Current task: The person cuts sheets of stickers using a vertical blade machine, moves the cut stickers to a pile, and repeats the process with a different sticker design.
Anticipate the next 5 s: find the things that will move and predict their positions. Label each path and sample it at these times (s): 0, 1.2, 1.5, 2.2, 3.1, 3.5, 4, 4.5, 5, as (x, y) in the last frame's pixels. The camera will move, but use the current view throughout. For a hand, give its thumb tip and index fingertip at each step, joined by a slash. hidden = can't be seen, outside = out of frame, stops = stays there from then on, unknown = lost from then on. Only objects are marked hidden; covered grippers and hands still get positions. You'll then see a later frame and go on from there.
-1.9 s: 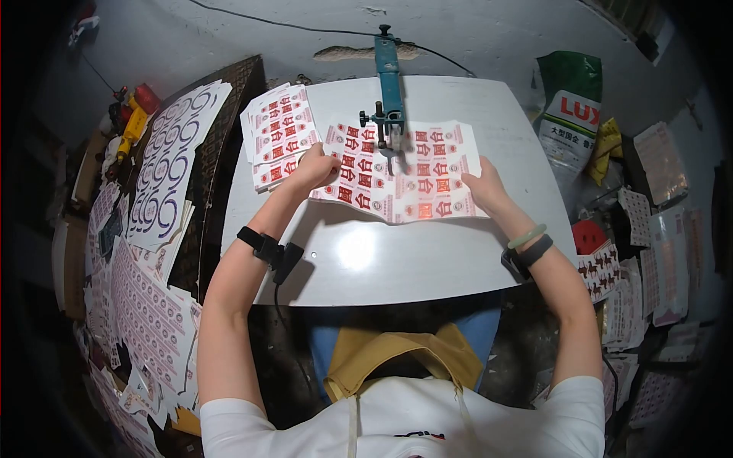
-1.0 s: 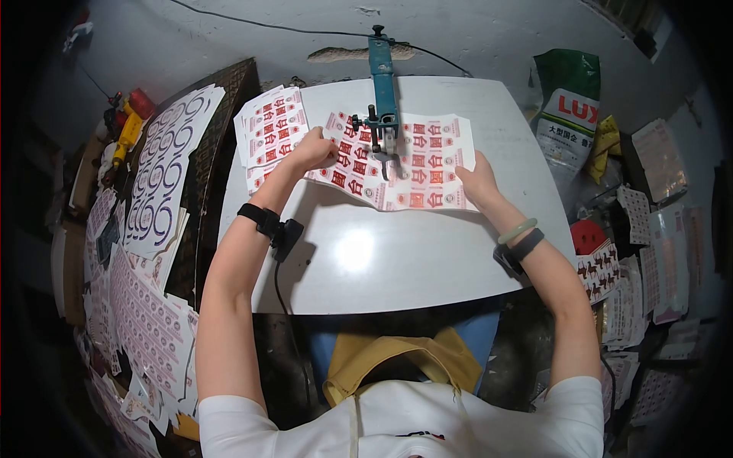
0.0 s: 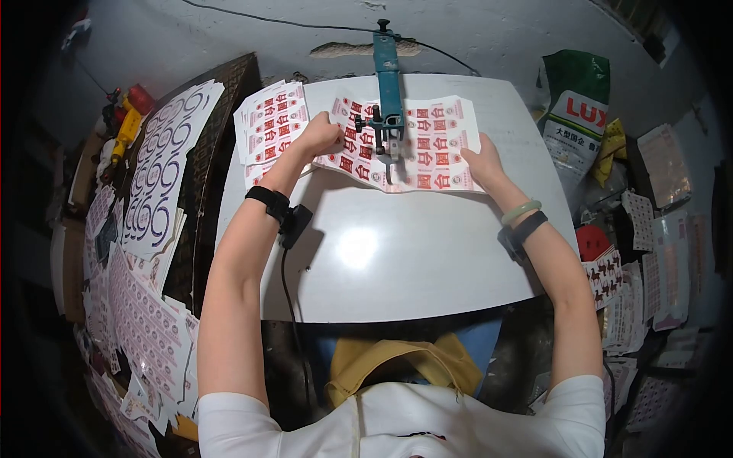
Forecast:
red-character sticker sheets: (356, 144) (353, 98) (286, 85) hidden hidden hidden hidden hidden hidden
red-character sticker sheets: (439, 147) (439, 114) (493, 62) (284, 123) (263, 147) (127, 284) (155, 330) (144, 340) (137, 339)
pile of red-character sticker sheets: (273, 128) (273, 128) (273, 128) (290, 167) (261, 204) (147, 345) (184, 369) (160, 390) (160, 390)
stack of purple ring sticker sheets: (165, 166) (165, 166) (165, 166) (165, 166) (165, 166) (165, 166) (155, 179) (136, 168) (141, 168)
left hand: (339, 134)/(333, 127) (340, 95)/(340, 93) (273, 88)/(270, 84) (236, 125)/(248, 126) (231, 143)/(215, 127) (103, 304)/(96, 286) (137, 351)/(130, 348) (115, 323)/(112, 320) (141, 235)/(143, 240)
right hand: (463, 150)/(467, 138) (462, 117)/(465, 106) (521, 77)/(526, 64) (321, 116)/(326, 115) (282, 141)/(291, 144) (166, 221)/(177, 193) (157, 259)/(148, 236) (118, 195)/(120, 187) (130, 190)/(136, 186)

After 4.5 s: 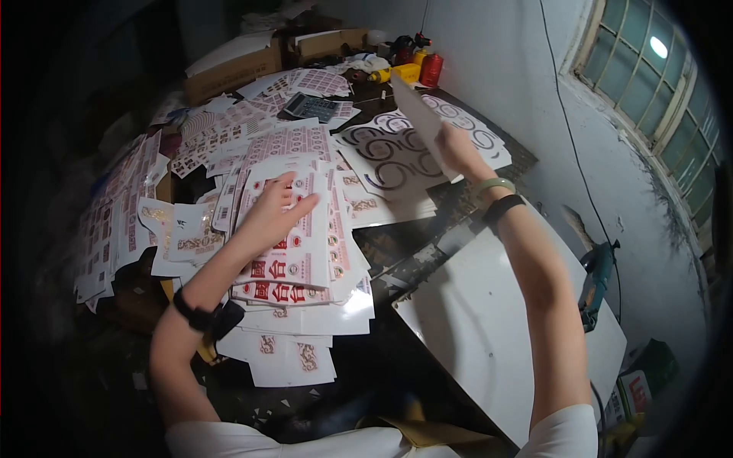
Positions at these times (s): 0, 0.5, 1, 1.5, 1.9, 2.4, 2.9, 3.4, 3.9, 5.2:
stack of purple ring sticker sheets: (421, 124) (426, 130) (428, 162) (405, 147) (443, 145) (452, 280) (480, 327) (510, 354) (571, 353) (551, 358)
left hand: (316, 200)/(298, 184) (363, 160)/(355, 163) (424, 182)/(422, 175) (380, 133)/(361, 150) (412, 157)/(413, 148) (461, 350)/(457, 337) (473, 430)/(473, 416) outside/(474, 444) (515, 277)/(505, 238) (502, 336)/(514, 316)
right hand: (437, 138)/(439, 135) (449, 153)/(451, 155) (460, 199)/(457, 192) (421, 181)/(422, 180) (430, 220)/(437, 191) (522, 371)/(527, 353) (501, 432)/(497, 417) (540, 438)/(554, 419) (632, 441)/(647, 422) (601, 431)/(612, 419)

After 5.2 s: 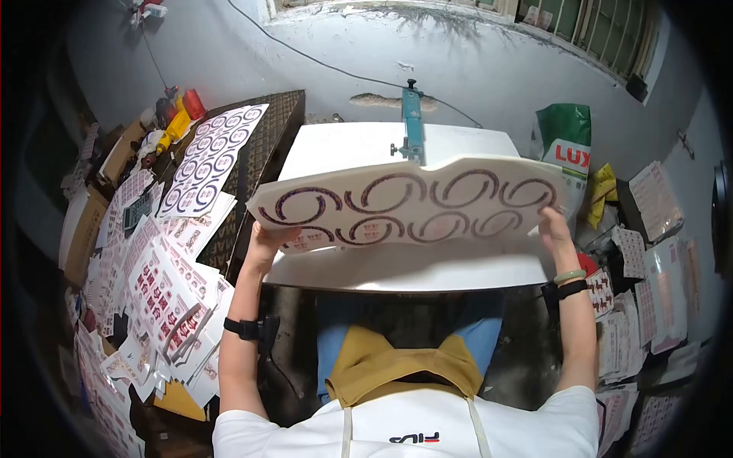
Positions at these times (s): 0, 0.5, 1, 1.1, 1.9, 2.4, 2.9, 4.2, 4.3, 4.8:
stack of purple ring sticker sheets: (410, 206) (412, 207) (411, 209) (411, 214) (408, 212) (421, 208) (416, 197) (451, 81) (457, 107) (435, 197)
left hand: (299, 232)/(294, 212) (286, 224)/(283, 201) (293, 224)/(289, 199) (295, 223)/(291, 201) (306, 225)/(298, 195) (311, 223)/(307, 206) (307, 203)/(303, 185) (313, 183)/(297, 157) (306, 179)/(300, 162) (311, 211)/(309, 192)
right hand: (538, 212)/(539, 194) (536, 212)/(536, 202) (535, 212)/(534, 200) (536, 209)/(536, 196) (539, 219)/(540, 198) (536, 220)/(535, 210) (534, 219)/(535, 205) (632, 52)/(624, 39) (620, 115)/(620, 103) (536, 234)/(539, 220)

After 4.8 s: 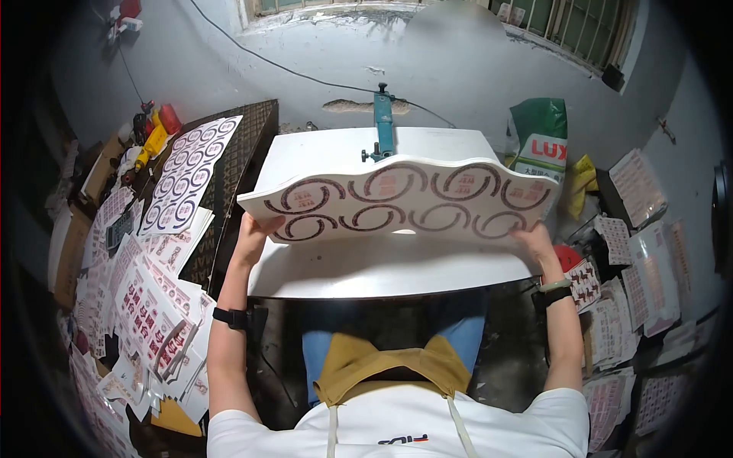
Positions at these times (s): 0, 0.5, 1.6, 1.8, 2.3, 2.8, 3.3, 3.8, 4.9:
stack of purple ring sticker sheets: (407, 202) (402, 210) (405, 212) (406, 212) (387, 232) (374, 239) (375, 231) (377, 235) (380, 229)
left hand: (284, 223)/(282, 204) (287, 219)/(281, 196) (289, 225)/(286, 202) (290, 223)/(286, 201) (274, 231)/(274, 222) (275, 229)/(273, 223) (277, 221)/(276, 217) (282, 229)/(280, 224) (285, 223)/(284, 220)
right hand: (513, 231)/(516, 216) (520, 216)/(519, 201) (518, 223)/(517, 209) (517, 220)/(517, 209) (496, 230)/(495, 225) (471, 230)/(469, 224) (469, 223)/(468, 218) (473, 220)/(471, 216) (472, 213)/(471, 209)

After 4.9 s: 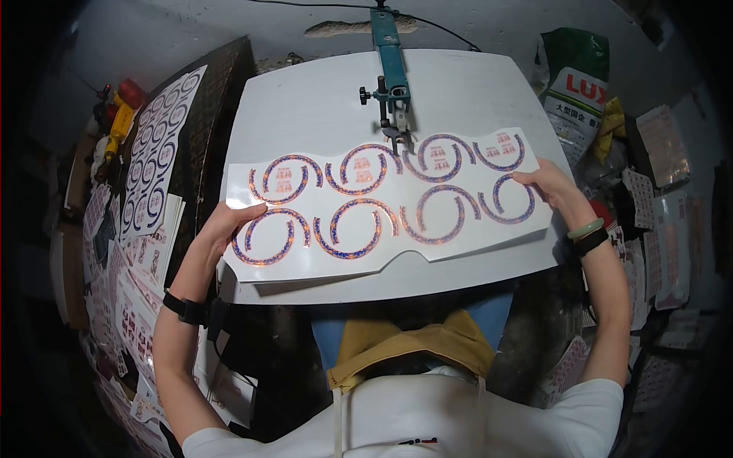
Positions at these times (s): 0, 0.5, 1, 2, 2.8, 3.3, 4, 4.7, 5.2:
stack of purple ring sticker sheets: (395, 202) (395, 200) (393, 197) (391, 192) (395, 187) (392, 185) (385, 183) (383, 178) (383, 175)
left hand: (264, 208)/(264, 199) (264, 205)/(264, 197) (262, 200)/(263, 193) (264, 194)/(264, 187) (265, 194)/(267, 187) (265, 191)/(266, 184) (263, 174)/(264, 166) (264, 159)/(265, 150) unknown
right hand: (515, 174)/(511, 166) (513, 173)/(511, 164) (513, 171)/(511, 162) (512, 167)/(511, 155) (511, 161)/(506, 147) (509, 158)/(506, 146) (507, 167)/(507, 156) (507, 171)/(506, 160) (505, 174)/(506, 163)

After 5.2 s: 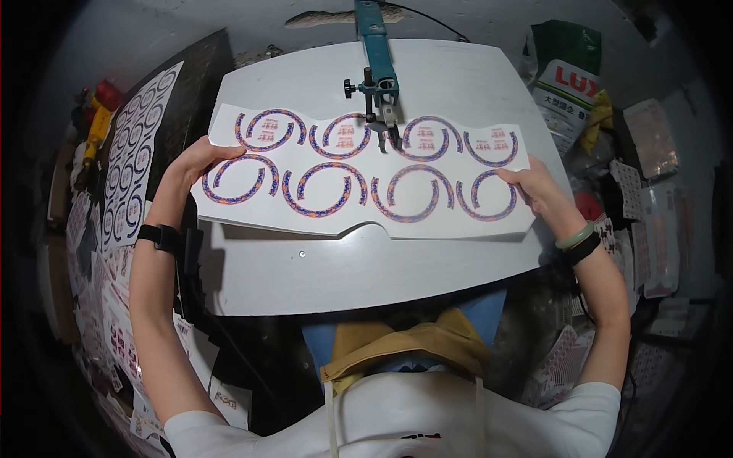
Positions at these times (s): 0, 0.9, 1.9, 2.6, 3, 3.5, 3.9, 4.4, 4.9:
stack of purple ring sticker sheets: (369, 173) (371, 165) (383, 164) (383, 161) (383, 157) (383, 154) (382, 150) (382, 147) (378, 144)
right hand: (498, 171)/(498, 159) (497, 160)/(500, 152) (491, 120)/(489, 102) (479, 102)/(476, 85) (477, 99)/(473, 82) (478, 99)/(473, 83) (478, 97)/(474, 83) (481, 100)/(478, 87) (483, 100)/(479, 89)

